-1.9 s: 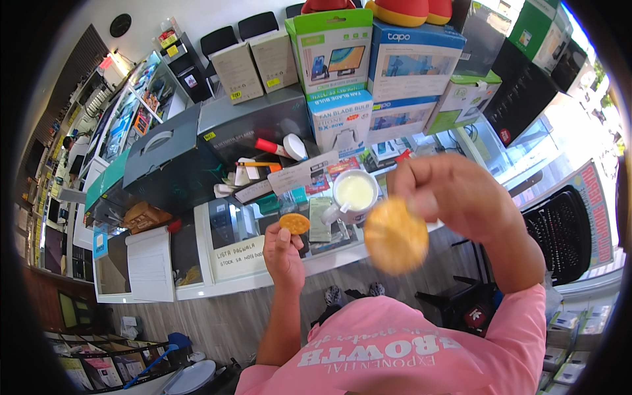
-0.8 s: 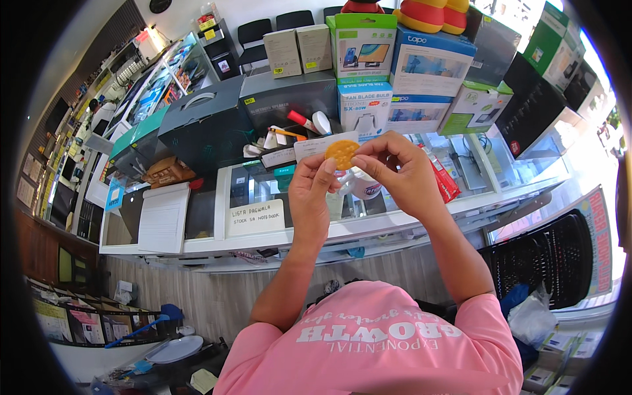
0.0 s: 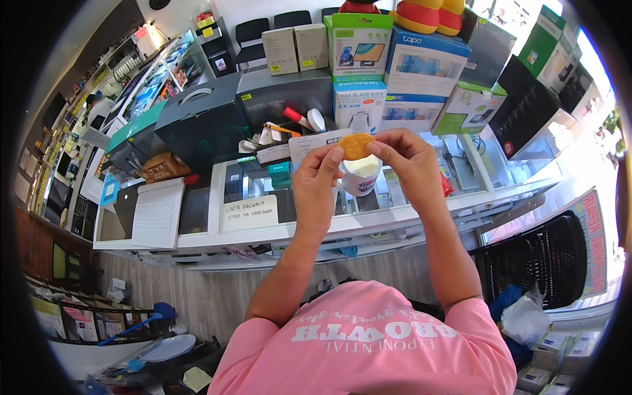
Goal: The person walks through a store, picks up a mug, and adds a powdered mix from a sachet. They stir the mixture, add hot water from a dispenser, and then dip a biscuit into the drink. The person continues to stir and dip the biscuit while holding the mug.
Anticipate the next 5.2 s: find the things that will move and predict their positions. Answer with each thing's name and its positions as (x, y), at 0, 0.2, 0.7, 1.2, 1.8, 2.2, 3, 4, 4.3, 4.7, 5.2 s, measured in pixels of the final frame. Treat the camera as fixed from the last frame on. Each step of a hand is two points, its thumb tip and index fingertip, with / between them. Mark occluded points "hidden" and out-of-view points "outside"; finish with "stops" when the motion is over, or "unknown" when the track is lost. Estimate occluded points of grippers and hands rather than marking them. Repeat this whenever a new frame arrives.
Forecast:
round golden biscuit: (357, 146) (369, 140) (364, 160) (363, 161) (366, 151) (362, 161) (364, 160) (375, 147) (385, 149) (401, 169) (422, 356)
round golden biscuit: hidden (340, 148) (313, 181) stops
left hand: (336, 152)/(341, 149) (322, 152)/(327, 150) (297, 185)/(304, 183) stops
right hand: (375, 145)/(374, 141) (386, 141)/(384, 139) (375, 161)/(376, 157) (374, 162)/(376, 159) (378, 151)/(380, 150) (373, 161)/(375, 158) (374, 163)/(376, 159) (386, 149)/(387, 153) (399, 150)/(398, 158) (421, 160)/(413, 169) (451, 356)/(431, 338)

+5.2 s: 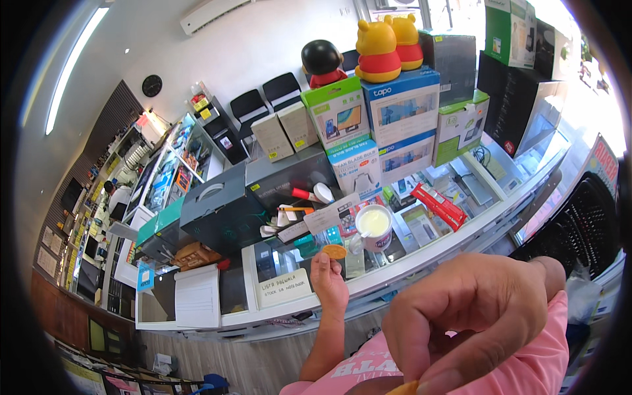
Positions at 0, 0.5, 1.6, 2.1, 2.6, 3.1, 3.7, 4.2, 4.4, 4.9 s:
round golden biscuit: (334, 252) (332, 249) (244, 381) outside (144, 390) (130, 376) (115, 354) (112, 364) (111, 371) (111, 371)
left hand: (319, 259)/(324, 255) (317, 258)/(320, 255) (242, 392)/(245, 384) outside outside (129, 380)/(132, 379) (113, 357)/(117, 356) (112, 368)/(114, 367) (111, 373)/(112, 373) (111, 374)/(112, 373)
right hand: (426, 387)/(412, 375) (520, 347)/(496, 345) (309, 368)/(311, 366) outside unknown

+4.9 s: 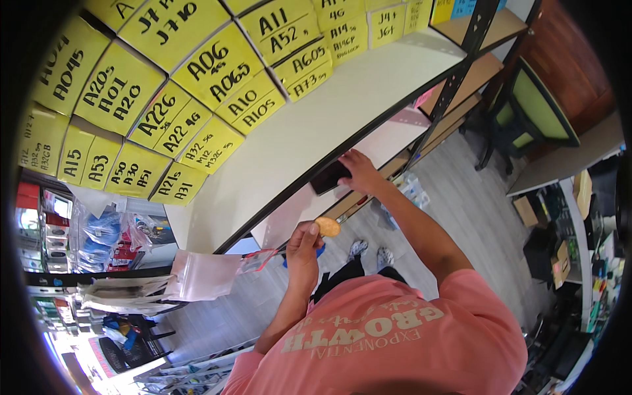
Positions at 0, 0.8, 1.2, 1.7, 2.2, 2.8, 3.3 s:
round golden biscuit: (327, 227) (335, 251) (333, 264) (273, 353) (245, 394) outside (183, 375)
black smartphone: (331, 176) (371, 227) (369, 222) (312, 308) (252, 348) (202, 359) (145, 352)
left hand: (312, 225)/(319, 226) (321, 255)/(329, 252) (316, 273)/(325, 269) (267, 364)/(270, 355) outside outside (182, 383)/(185, 377)
right hand: (344, 181)/(340, 156) (377, 229)/(361, 224) (383, 196)/(354, 219) (309, 277)/(302, 301) (242, 321)/(244, 342) (192, 342)/(200, 353) (159, 355)/(147, 343)

